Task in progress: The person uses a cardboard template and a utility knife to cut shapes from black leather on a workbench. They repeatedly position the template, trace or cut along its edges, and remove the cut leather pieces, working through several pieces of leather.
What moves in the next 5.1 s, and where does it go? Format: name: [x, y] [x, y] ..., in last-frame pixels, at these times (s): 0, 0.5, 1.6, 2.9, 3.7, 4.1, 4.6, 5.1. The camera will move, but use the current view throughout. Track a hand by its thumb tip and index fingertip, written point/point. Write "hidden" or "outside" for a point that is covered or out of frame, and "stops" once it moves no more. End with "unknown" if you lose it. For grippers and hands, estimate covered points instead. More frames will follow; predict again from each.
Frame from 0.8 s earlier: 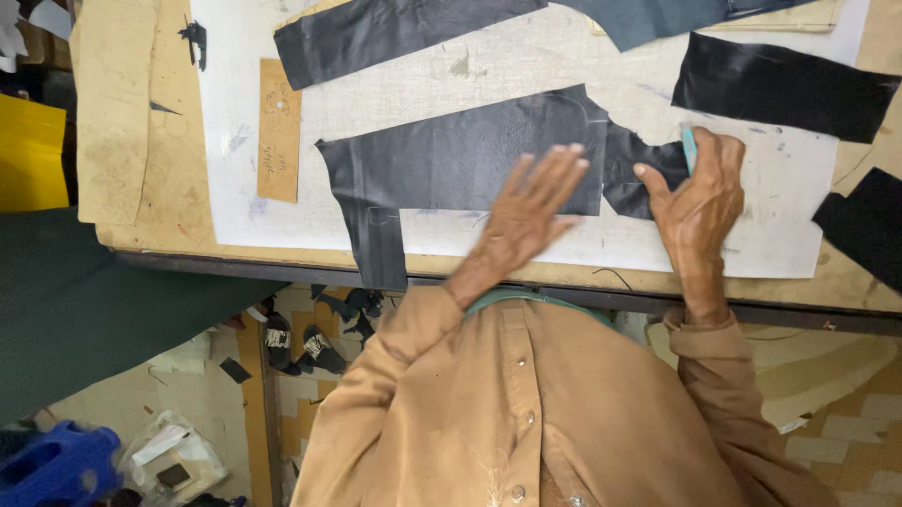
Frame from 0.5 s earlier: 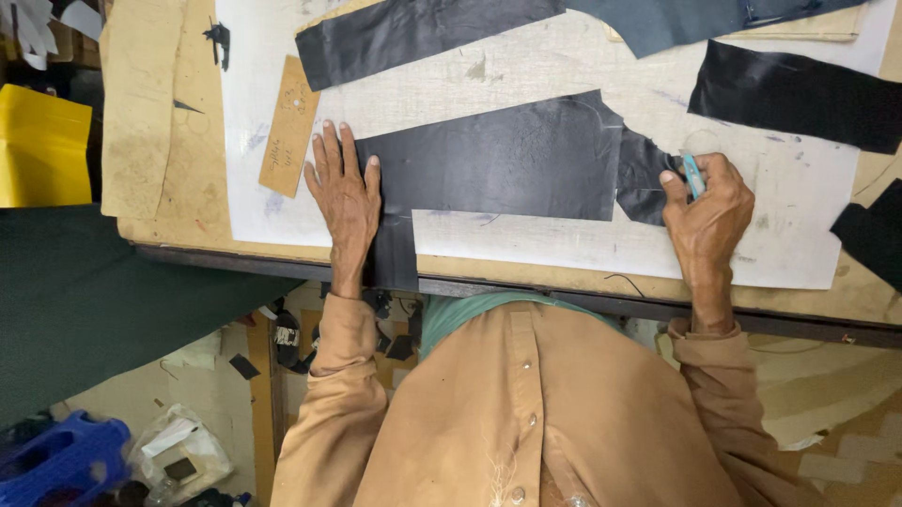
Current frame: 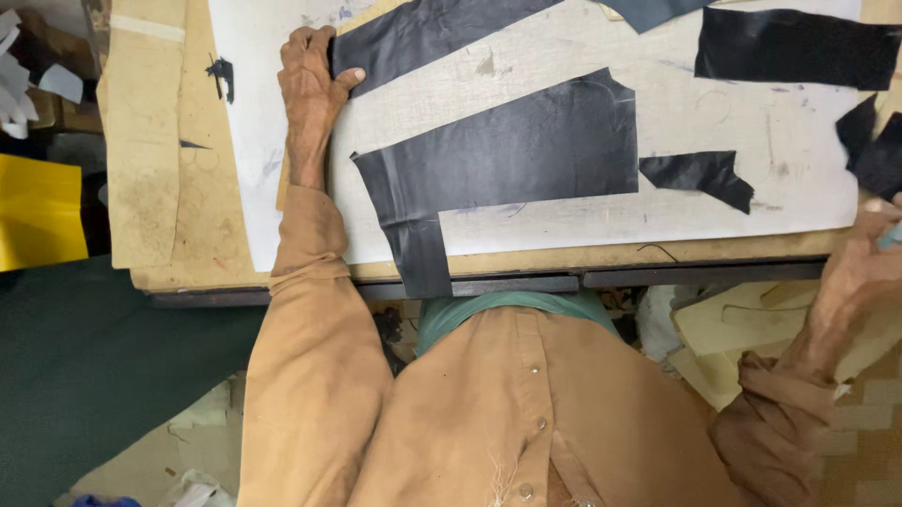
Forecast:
teal utility knife: [889, 237] [790, 285] [761, 215] [636, 208] [651, 204] [658, 193] [490, 142] [491, 148]
long tan cardboard template: [371, 14] [371, 14] [349, 28] [500, 181] [496, 170] stops
long black leather strip: [430, 31] [414, 37] [410, 65] stops
left hand: [362, 74]/[331, 33] [356, 95]/[324, 40] [226, 65]/[239, 49] [388, 223]/[381, 197] [387, 214]/[389, 199] [391, 218]/[395, 198] [490, 238]/[460, 194] [498, 246]/[475, 200]
right hand: [849, 226]/[860, 223] [756, 279]/[769, 274] [729, 211]/[740, 204] [621, 208]/[628, 182] [626, 195]/[635, 186] [641, 190]/[647, 173] [444, 148]/[418, 142] [443, 169]/[425, 148]

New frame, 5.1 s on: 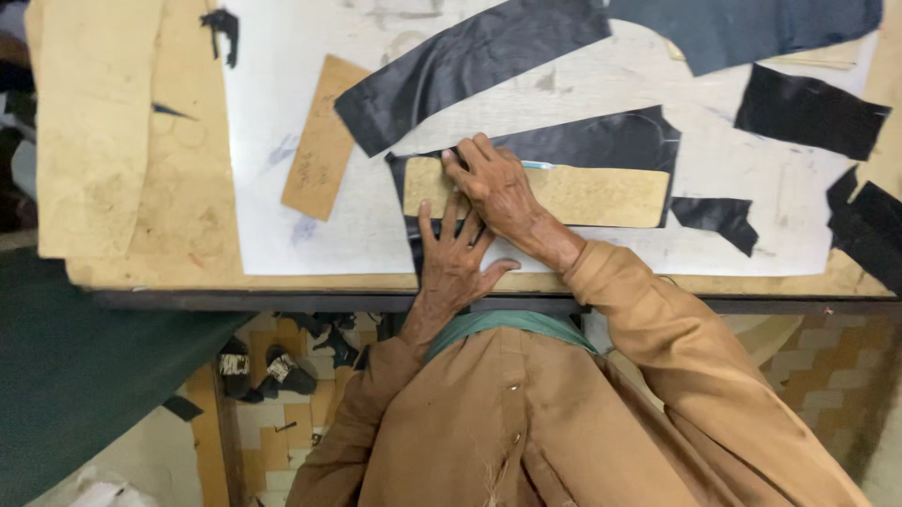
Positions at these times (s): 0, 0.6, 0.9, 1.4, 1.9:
teal utility knife: [527, 165] [677, 211] [657, 202] [637, 295] [419, 194]
left hand: [519, 264]/[500, 214] [586, 233]/[589, 210] [598, 218]/[631, 199] [516, 203]/[525, 191] [476, 177]/[511, 167]
right hand: [471, 179]/[456, 154] [682, 199]/[679, 186] [652, 196]/[658, 179] [624, 274]/[624, 259] [408, 187]/[413, 166]

